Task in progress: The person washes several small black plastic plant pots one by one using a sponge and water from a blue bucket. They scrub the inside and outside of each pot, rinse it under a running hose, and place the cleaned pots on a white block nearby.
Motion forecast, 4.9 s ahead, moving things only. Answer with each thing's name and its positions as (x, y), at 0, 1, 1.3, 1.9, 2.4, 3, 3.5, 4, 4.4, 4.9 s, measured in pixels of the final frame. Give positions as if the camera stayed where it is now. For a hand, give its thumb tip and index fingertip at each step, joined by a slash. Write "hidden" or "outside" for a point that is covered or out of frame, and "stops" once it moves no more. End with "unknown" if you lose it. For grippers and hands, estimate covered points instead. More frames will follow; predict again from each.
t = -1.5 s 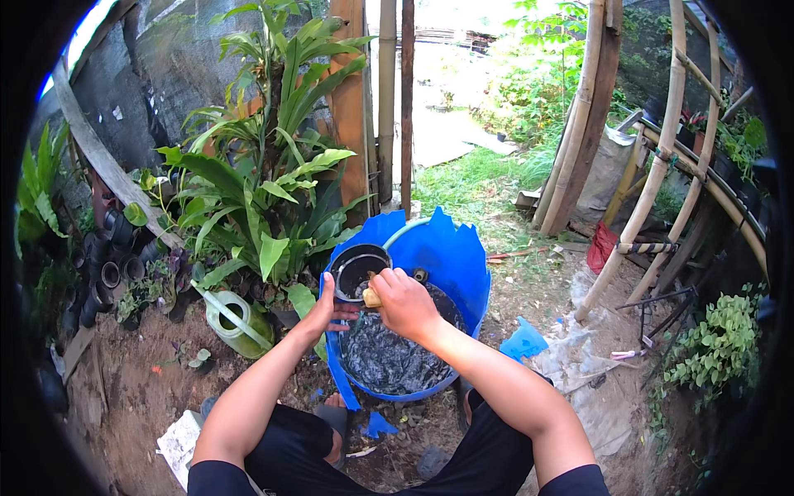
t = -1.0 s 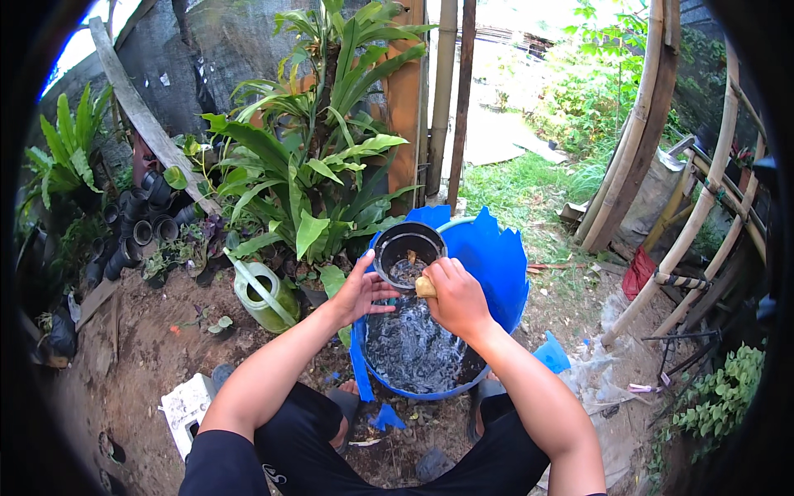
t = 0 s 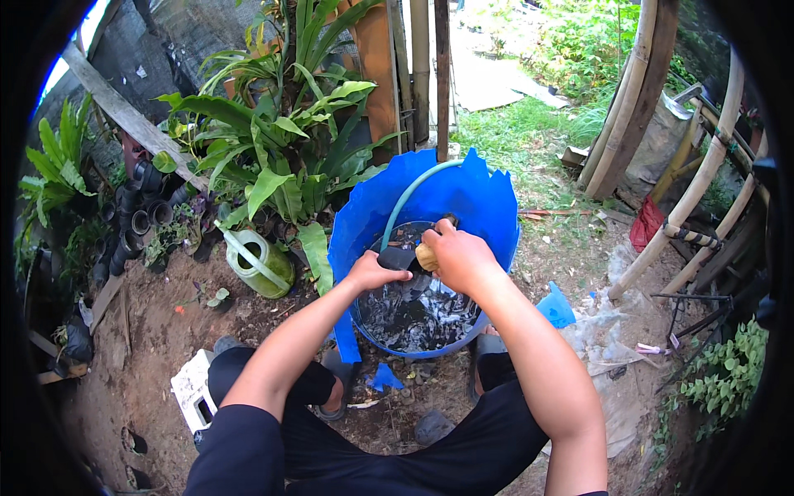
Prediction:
small black plastic plant pot: (399, 262) (413, 319) (408, 309) (408, 318) (412, 288) (390, 225) (398, 216) (392, 218) (386, 223) (383, 230)
yellow sponge: (427, 257) (432, 266) (433, 260) (432, 263) (433, 261) (438, 242) (441, 224) (420, 203) (401, 205) (405, 224)
left hand: (403, 274)/(377, 261) (409, 345)/(387, 311) (416, 318)/(394, 307) (405, 294)/(389, 305) (413, 302)/(411, 271) (396, 232)/(350, 203) (377, 218)/(370, 220) (366, 218)/(356, 210) (362, 227)/(363, 215) (377, 243)/(370, 216)
right hand: (440, 270)/(432, 242) (451, 276)/(444, 252) (452, 268)/(445, 246) (451, 274)/(443, 248) (450, 273)/(443, 247) (454, 253)/(451, 224) (456, 235)/(454, 211) (434, 214)/(424, 193) (414, 217)/(407, 198) (400, 227)/(416, 223)

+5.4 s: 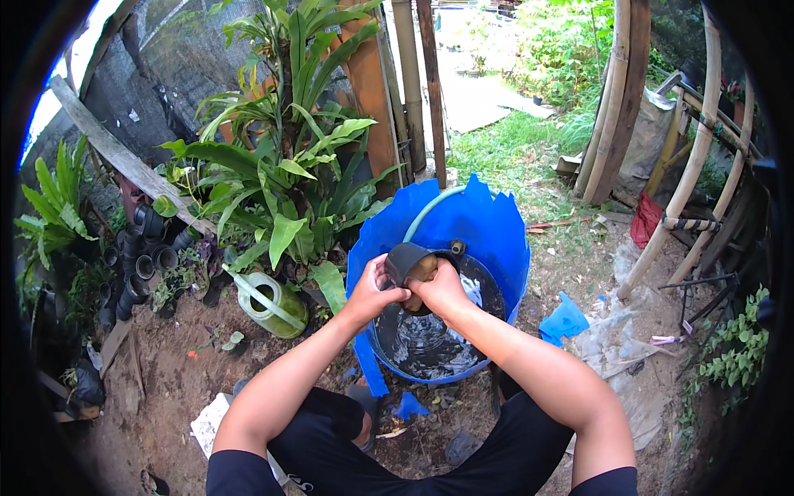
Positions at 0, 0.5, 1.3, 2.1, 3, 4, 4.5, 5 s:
small black plastic plant pot: (409, 267) (406, 259) (399, 257) (405, 261) (426, 263) (388, 256) (393, 255) (378, 261)
yellow sponge: (422, 273) (434, 251) (433, 249) (418, 259) (409, 273) (427, 283) hidden hidden
left hand: (407, 292)/(391, 253) (382, 265)/(386, 255) (375, 259)/(384, 260) (387, 261)/(384, 238) (401, 272)/(401, 247) (385, 257)/(361, 235) (410, 285)/(385, 239) (398, 293)/(371, 242)
right hand: (407, 276)/(414, 266) (424, 256)/(442, 236) (431, 248)/(448, 228) (419, 259)/(432, 241) (417, 283)/(405, 258) (438, 295)/(424, 280) (460, 352)/(463, 332) (444, 352)/(448, 340)

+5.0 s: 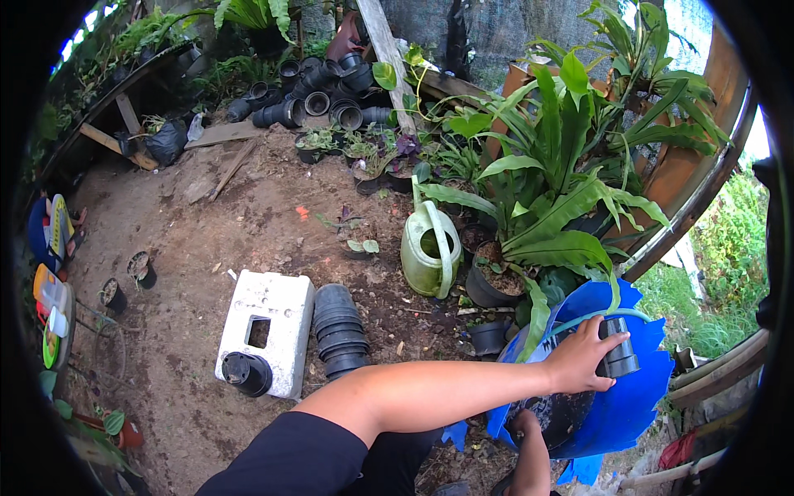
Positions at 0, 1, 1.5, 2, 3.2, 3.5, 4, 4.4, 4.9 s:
small black plastic plant pot: (617, 348) (616, 354) (611, 350) (608, 349) (609, 333) (609, 343) (616, 369) (611, 367) (606, 352)
yellow sponge: hidden hidden hidden hidden (623, 357) (624, 353) (604, 354) (609, 355) (615, 357)
left hand: (605, 383)/(625, 331) (603, 390)/(625, 339) (600, 383)/(621, 336) (597, 378)/(614, 335) (589, 341)/(602, 330) (588, 359)/(605, 329) (590, 377)/(617, 331) (586, 377)/(618, 329) (590, 358)/(602, 319)
right hand: (513, 415)/(521, 407) (515, 416)/(522, 417) (549, 404)/(552, 401) (632, 376)/(636, 377) (619, 356)/(630, 352) (614, 359)/(629, 349) (601, 362)/(612, 344) (588, 373)/(586, 365) (605, 378)/(611, 367)

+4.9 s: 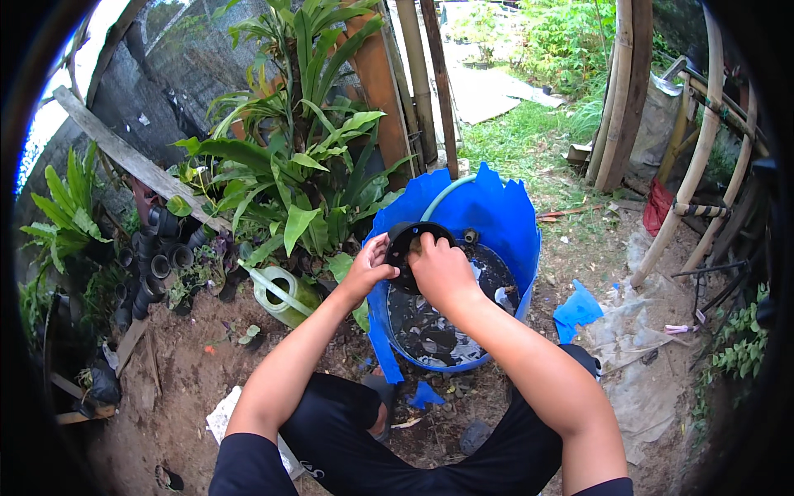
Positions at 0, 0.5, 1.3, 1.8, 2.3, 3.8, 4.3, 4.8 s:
small black plastic plant pot: (416, 249) (422, 249) (402, 239) (428, 297) (452, 325) (419, 236) (436, 246) (433, 250)
yellow sponge: (416, 248) (423, 247) (436, 246) (464, 247) (473, 244) hidden hidden hidden
left hand: (396, 269)/(389, 232) (406, 275)/(391, 235) (401, 265)/(370, 233) (429, 324)/(404, 276) (447, 344)/(427, 308) (427, 272)/(381, 223) (440, 284)/(403, 226) (440, 283)/(405, 229)
right hand: (425, 269)/(423, 257) (427, 264)/(423, 249) (447, 252)/(433, 236) (478, 264)/(470, 246) (480, 260)/(482, 250) (470, 299)/(468, 290) (463, 320)/(462, 307) (461, 338)/(462, 332)

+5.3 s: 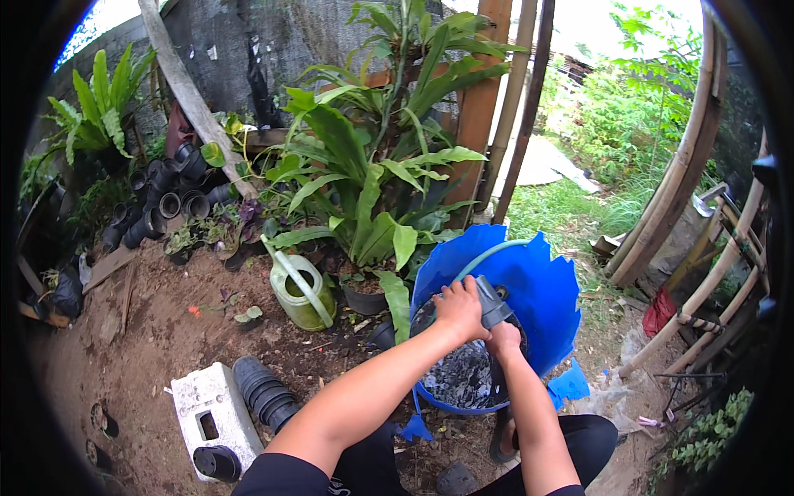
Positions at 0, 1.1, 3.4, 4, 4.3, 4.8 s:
small black plastic plant pot: (489, 303) (502, 272) (509, 292) (520, 282) (510, 288) (497, 289)
yellow sponge: hidden (557, 274) (518, 299) (502, 277) (486, 302) (510, 293)
left hand: (484, 336)/(462, 279) (492, 292)/(478, 269) (497, 281)/(485, 269) (501, 281)/(494, 260) (486, 277)/(487, 258) (487, 275)/(485, 251)
right hand: (489, 336)/(493, 336) (551, 283)/(564, 267) (523, 289)/(510, 291) (502, 287)/(503, 270) (494, 307)/(483, 297) (514, 317)/(504, 303)

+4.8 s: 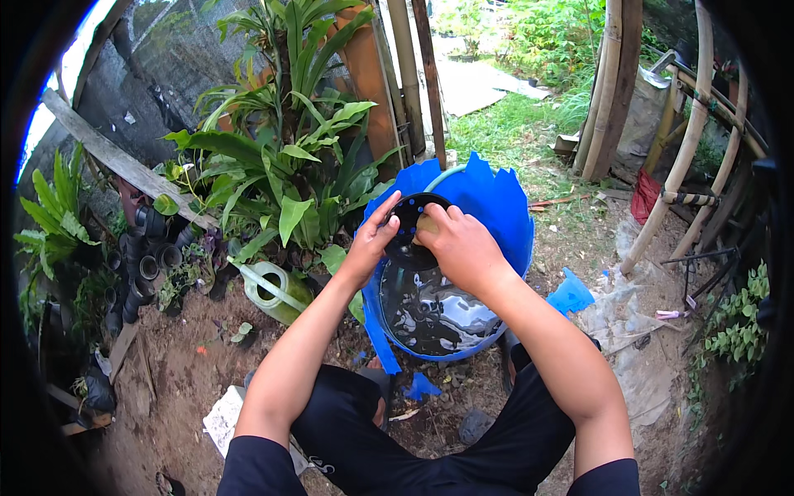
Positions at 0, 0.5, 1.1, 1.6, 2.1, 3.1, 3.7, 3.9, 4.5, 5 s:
small black plastic plant pot: (418, 227) (427, 226) (433, 231) (429, 230) (426, 239) (389, 234) (398, 245) (407, 241) (407, 236) (437, 230)
yellow sponge: (427, 227) (421, 218) (410, 242) (417, 220) hidden hidden hidden hidden (417, 219) hidden
left hand: (396, 217)/(395, 193) (402, 214)/(413, 212) (400, 217)/(414, 208) (393, 213)/(415, 213) (393, 224)/(397, 210) (378, 218)/(350, 221) (367, 222)/(384, 220) (375, 218)/(397, 225) (382, 214)/(403, 225) (409, 217)/(409, 217)
right hand: (440, 250)/(424, 239) (429, 238)/(426, 224) (416, 249)/(402, 239) (423, 237)/(423, 227) (409, 255)/(397, 252) (457, 280)/(454, 266) (449, 285)/(456, 284) (470, 222)/(479, 213) (420, 232)/(427, 221) (405, 229)/(401, 232)

